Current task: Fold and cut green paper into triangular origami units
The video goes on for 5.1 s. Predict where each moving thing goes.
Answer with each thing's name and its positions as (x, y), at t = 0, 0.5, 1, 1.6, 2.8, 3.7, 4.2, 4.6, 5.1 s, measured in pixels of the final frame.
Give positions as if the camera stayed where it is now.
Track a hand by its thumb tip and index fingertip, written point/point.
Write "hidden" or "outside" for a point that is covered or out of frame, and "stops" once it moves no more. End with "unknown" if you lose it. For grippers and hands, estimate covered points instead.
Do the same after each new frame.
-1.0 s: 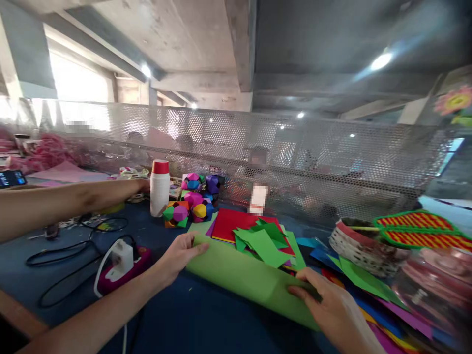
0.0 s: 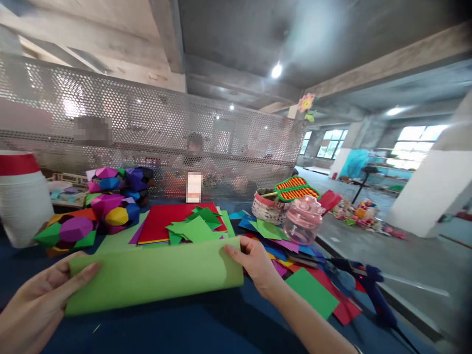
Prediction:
large light green paper sheet: (162, 274) (162, 273) (162, 280) (176, 334) (179, 343) (192, 340) (192, 338) (193, 338) (183, 344)
right hand: (224, 248)/(225, 250) (227, 245)/(225, 250) (227, 242)/(227, 253) (235, 282)/(247, 296) (235, 291)/(243, 294) (237, 291)/(243, 291) (238, 293)/(242, 293) (238, 292)/(242, 292) (214, 309)/(206, 303)

